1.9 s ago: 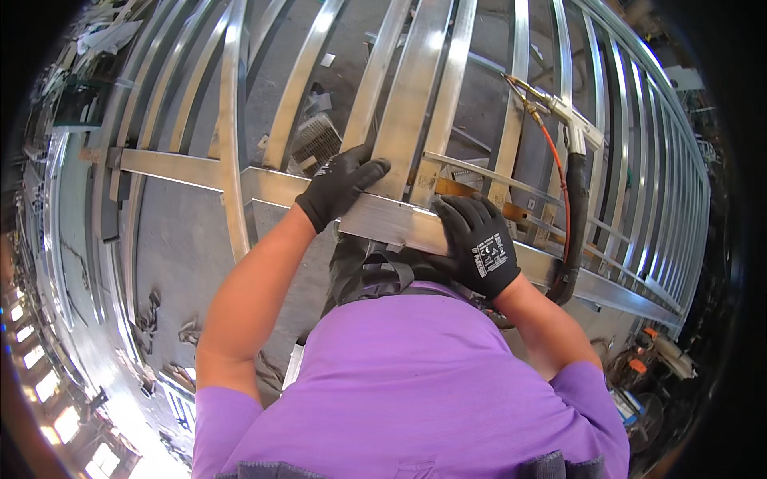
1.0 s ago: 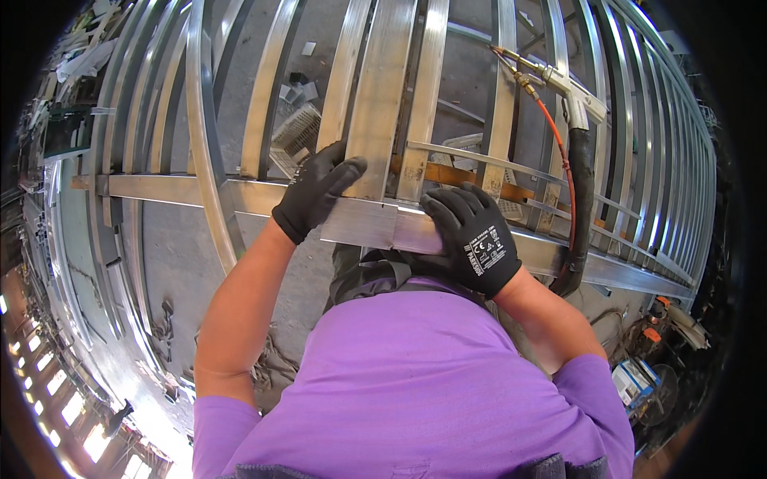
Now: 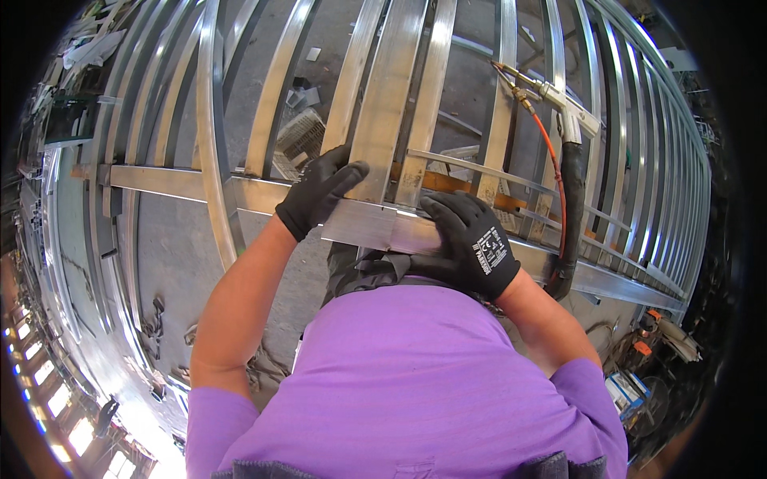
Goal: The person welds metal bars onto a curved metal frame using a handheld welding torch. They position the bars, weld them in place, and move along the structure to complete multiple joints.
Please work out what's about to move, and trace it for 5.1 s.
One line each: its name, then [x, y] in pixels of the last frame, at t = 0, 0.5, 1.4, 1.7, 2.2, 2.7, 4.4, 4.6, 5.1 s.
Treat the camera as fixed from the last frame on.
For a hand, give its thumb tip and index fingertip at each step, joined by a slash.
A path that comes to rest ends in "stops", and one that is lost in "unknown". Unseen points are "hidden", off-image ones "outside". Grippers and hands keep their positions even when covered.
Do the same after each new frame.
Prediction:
silver handheld welding torch: [567, 109] [567, 109] [567, 109] [567, 109] [567, 109] [567, 109] [705, 211] [711, 217] [588, 165]
left hand: [369, 167]/[360, 166] [367, 165]/[360, 169] [352, 174]/[349, 167] [343, 174]/[339, 169] [342, 177]/[339, 170] [347, 176]/[346, 166] [366, 166]/[359, 158] [366, 163]/[358, 161] [366, 164]/[359, 166]
right hand: [419, 258]/[430, 201] [459, 232]/[475, 184] [605, 212]/[616, 188] [616, 216]/[623, 192] [617, 207]/[620, 185] [615, 200]/[616, 179] [696, 229]/[676, 207] [707, 243]/[689, 219] [609, 204]/[593, 195]

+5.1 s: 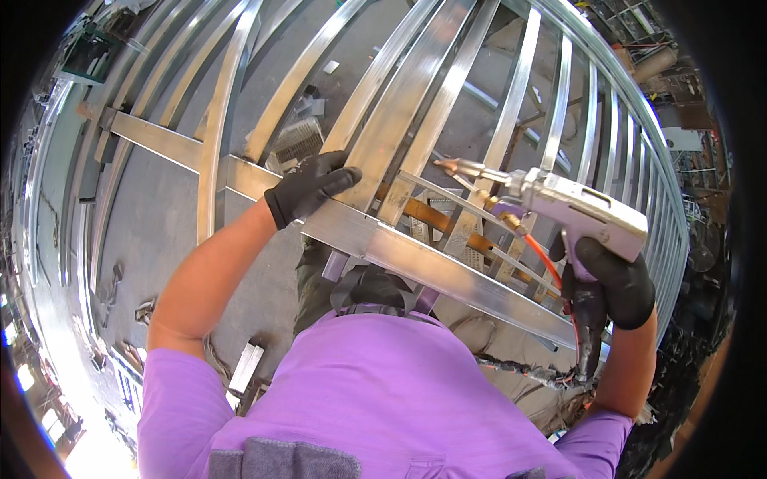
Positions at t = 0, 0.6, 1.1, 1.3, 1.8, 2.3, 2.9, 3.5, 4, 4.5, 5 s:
silver handheld welding torch: [566, 204] [497, 207] [490, 209] [487, 210] [485, 210] [484, 211] [484, 213] [485, 213] [513, 202] [514, 201] [519, 206]
right hand: [581, 242]/[567, 235] [512, 241]/[501, 230] [503, 241]/[493, 231] [500, 243]/[488, 229] [497, 244]/[485, 228] [496, 246]/[484, 229] [493, 245]/[482, 233] [493, 247]/[483, 233] [523, 234]/[510, 220] [526, 230]/[513, 216] [531, 237]/[517, 223]

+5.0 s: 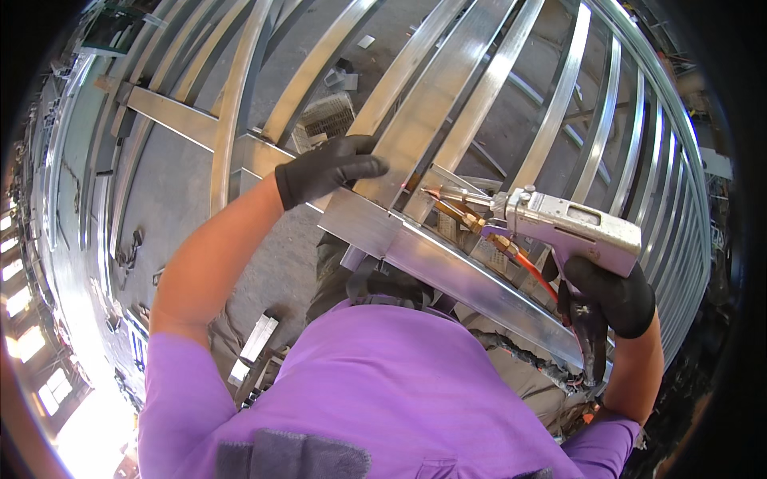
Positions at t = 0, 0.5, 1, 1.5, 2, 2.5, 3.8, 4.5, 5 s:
silver handheld welding torch: [560, 224] [553, 236] [513, 208] [497, 200] [496, 196] [495, 195] [492, 197] [501, 199] [502, 201]
left hand: [386, 166]/[381, 165] [424, 111]/[416, 115] [358, 103]/[362, 92] [325, 237]/[335, 232] [359, 242]/[361, 249] [364, 250]/[364, 243] [360, 243]/[366, 251] [358, 242]/[365, 234] [362, 257]/[366, 245]
right hand: [568, 264]/[554, 241] [563, 284]/[548, 261] [521, 254]/[512, 245] [506, 240]/[496, 218] [507, 236]/[496, 217] [505, 237]/[493, 214] [500, 235]/[489, 216] [508, 245]/[496, 221] [511, 247]/[499, 228]

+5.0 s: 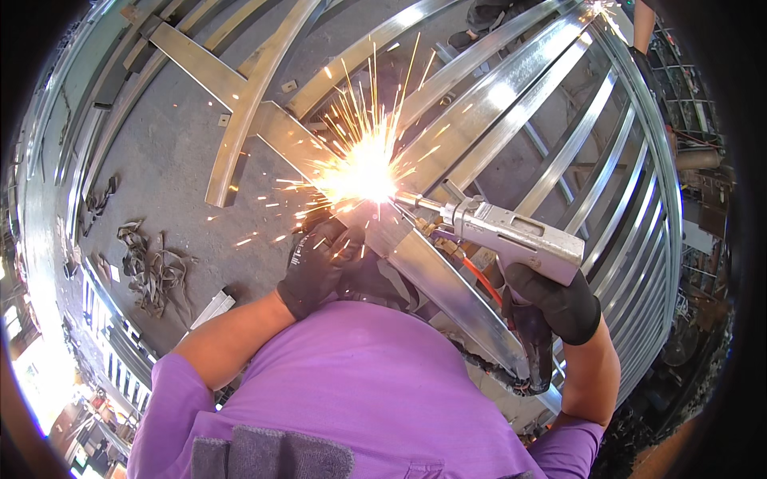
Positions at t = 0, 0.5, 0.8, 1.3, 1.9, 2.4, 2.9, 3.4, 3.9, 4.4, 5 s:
silver handheld welding torch: [507, 234] [508, 235] [510, 237] [512, 241] [515, 245] [518, 249] [520, 251] stops
left hand: [360, 253]/[364, 241] [359, 245]/[356, 235] [365, 243]/[364, 226] [359, 254]/[365, 226] [356, 250]/[360, 233] [349, 239]/[354, 237] [355, 248]/[357, 235] [353, 242]/[358, 233] [355, 253]/[355, 231] [356, 245]/[356, 230] [357, 245]/[359, 229]
right hand: [508, 272]/[497, 254] [510, 273]/[499, 258] [511, 275]/[499, 254] [512, 279]/[501, 263] [515, 281]/[504, 267] [516, 283]/[506, 267] [518, 285]/[507, 270] [519, 286]/[508, 268] stops

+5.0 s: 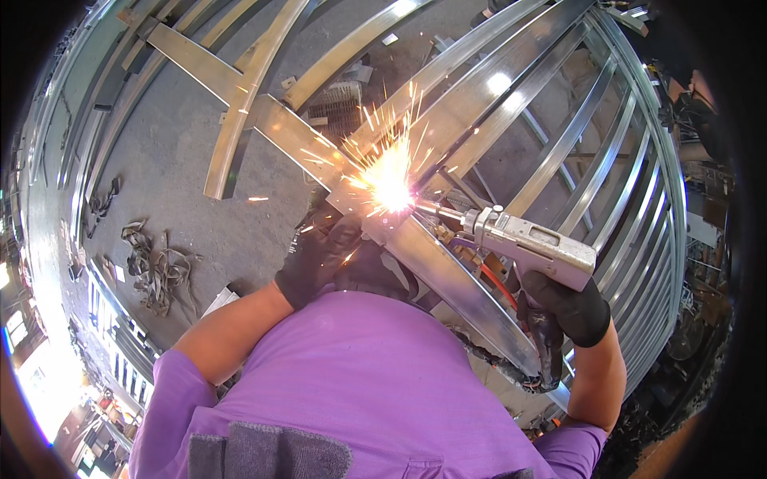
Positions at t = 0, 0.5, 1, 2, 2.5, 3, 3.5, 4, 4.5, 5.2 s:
silver handheld welding torch: [526, 242] [530, 242] [510, 211] [505, 210] [506, 216] [557, 250] [536, 347] [406, 402] [421, 378] [364, 471]
left hand: [363, 235]/[365, 220] [362, 229]/[356, 232] [360, 218]/[357, 232] [366, 233]/[365, 229] [366, 232]/[370, 230] [368, 236]/[362, 225] [349, 248]/[344, 256] [268, 9]/outside [258, 20]/[257, 8] [276, 22]/[282, 14]
right hand: [524, 276]/[515, 258] [531, 276]/[522, 256] [516, 253]/[505, 226] [510, 250]/[500, 233] [508, 255]/[499, 235] [546, 289]/[537, 272] [514, 369]/[511, 349] [381, 416]/[382, 402] [396, 393]/[394, 379] [343, 470]/[340, 453]

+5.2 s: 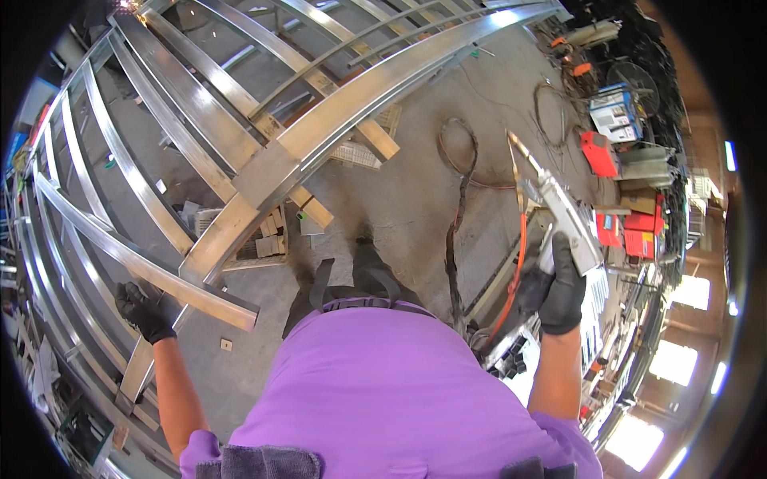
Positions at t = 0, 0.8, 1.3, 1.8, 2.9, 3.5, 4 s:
silver handheld welding torch: [563, 216] [420, 162] [388, 135] stops
right hand: [560, 239]/[540, 241] [429, 200]/[421, 204] [400, 157]/[393, 166] stops

